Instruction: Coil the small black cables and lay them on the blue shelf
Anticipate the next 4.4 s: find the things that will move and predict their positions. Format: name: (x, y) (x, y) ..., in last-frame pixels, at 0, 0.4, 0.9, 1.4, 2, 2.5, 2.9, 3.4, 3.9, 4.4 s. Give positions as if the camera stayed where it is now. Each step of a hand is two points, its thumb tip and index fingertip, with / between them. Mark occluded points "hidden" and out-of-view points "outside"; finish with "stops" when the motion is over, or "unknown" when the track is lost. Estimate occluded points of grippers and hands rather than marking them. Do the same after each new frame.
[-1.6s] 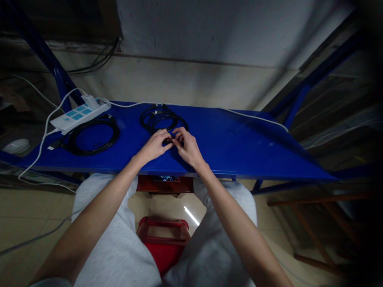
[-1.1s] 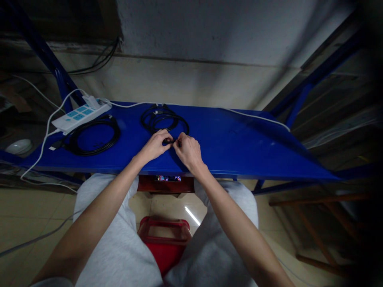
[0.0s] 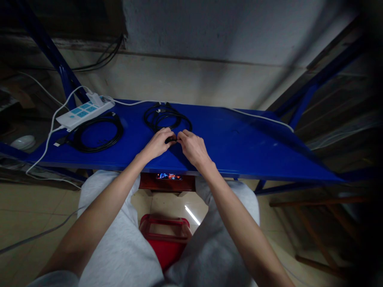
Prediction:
right hand: (181, 139)/(177, 140) (180, 138)/(180, 140) (179, 136)/(179, 142) (181, 131)/(183, 139) (182, 139)/(179, 137) (180, 137)/(179, 137) (182, 140)/(177, 138) (177, 137)/(176, 138) stops

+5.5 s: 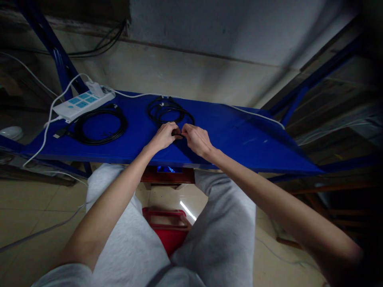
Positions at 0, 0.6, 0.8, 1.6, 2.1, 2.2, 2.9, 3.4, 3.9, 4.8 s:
right hand: (185, 133)/(182, 133) (184, 133)/(182, 134) (183, 132)/(182, 133) (186, 136)/(182, 130) (187, 132)/(183, 134) (187, 133)/(184, 134) (187, 137)/(187, 138) (189, 143)/(185, 139) (185, 136)/(185, 137) (190, 141)/(188, 144)

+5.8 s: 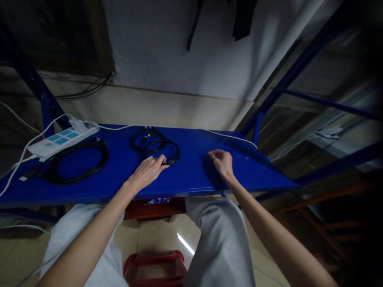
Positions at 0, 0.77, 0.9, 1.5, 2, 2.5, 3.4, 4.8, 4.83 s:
small coiled black cable: (160, 151) (165, 128) (173, 129) (174, 141) stops
larger coiled black cable: (76, 161) (76, 161) (76, 161) (76, 161) (76, 161) (79, 161) (73, 120) (151, 150) (151, 149)
left hand: (168, 167)/(165, 164) (172, 147)/(165, 149) (180, 147)/(174, 148) (175, 158)/(179, 143) (109, 166)/(105, 145) (92, 177)/(90, 172) (69, 133)/(69, 124) (162, 164)/(161, 169) (162, 165)/(161, 168)
right hand: (211, 152)/(210, 154) (205, 157)/(201, 149) (205, 158)/(204, 150) (212, 158)/(208, 152) (217, 159)/(219, 145) (208, 150)/(206, 148) (223, 156)/(217, 150) (161, 166)/(164, 166) (161, 165)/(164, 166)

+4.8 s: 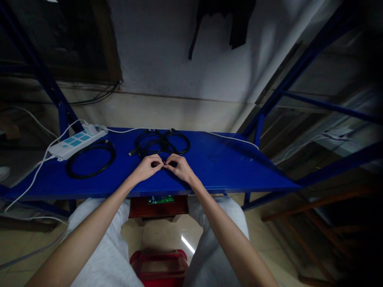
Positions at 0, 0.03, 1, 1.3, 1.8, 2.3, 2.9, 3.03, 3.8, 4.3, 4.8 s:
left hand: (164, 164)/(163, 168) (164, 165)/(164, 168) (167, 163)/(165, 165) (165, 162)/(165, 165) (167, 162)/(165, 165) (167, 167)/(166, 160) (166, 166)/(167, 164) (166, 166)/(167, 163) (165, 165)/(167, 165) (165, 166)/(168, 165) (167, 165)/(165, 168)

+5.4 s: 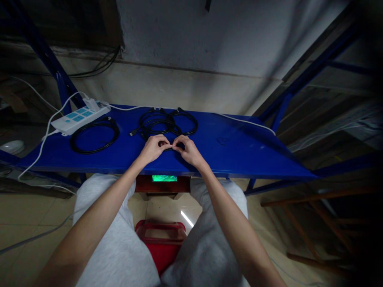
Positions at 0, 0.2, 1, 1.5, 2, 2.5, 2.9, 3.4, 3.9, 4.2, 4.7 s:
larger coiled black cable: (160, 131) (160, 131) (162, 132) (162, 130) (161, 126) (160, 136) (147, 137) stops
left hand: (172, 145)/(171, 147) (172, 146)/(171, 146) (173, 150)/(173, 145) (174, 146)/(172, 146) (169, 143)/(162, 147) (144, 150)/(145, 154) (147, 144)/(155, 136) (164, 146)/(163, 145) (163, 147)/(161, 145) (163, 148)/(161, 145) (164, 147)/(164, 143)
right hand: (173, 147)/(174, 147) (175, 147)/(174, 148) (183, 134)/(185, 137) (219, 132)/(216, 132) (216, 133)/(214, 131) (184, 128)/(178, 136) (166, 138)/(168, 145) (164, 141)/(169, 147) (163, 143)/(165, 146) (163, 145)/(166, 148) (166, 143)/(169, 146)

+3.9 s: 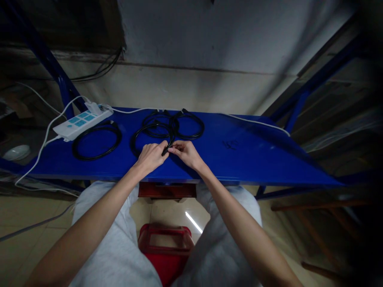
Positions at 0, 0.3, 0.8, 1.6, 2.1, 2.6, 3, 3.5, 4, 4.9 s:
right hand: (167, 149)/(169, 151) (166, 150)/(170, 153) (170, 148)/(173, 151) (170, 147)/(171, 150) (172, 144)/(174, 151) (174, 147)/(173, 149) (173, 146)/(174, 149) (175, 148)/(174, 150) (175, 148)/(177, 149) (172, 149)/(173, 154)

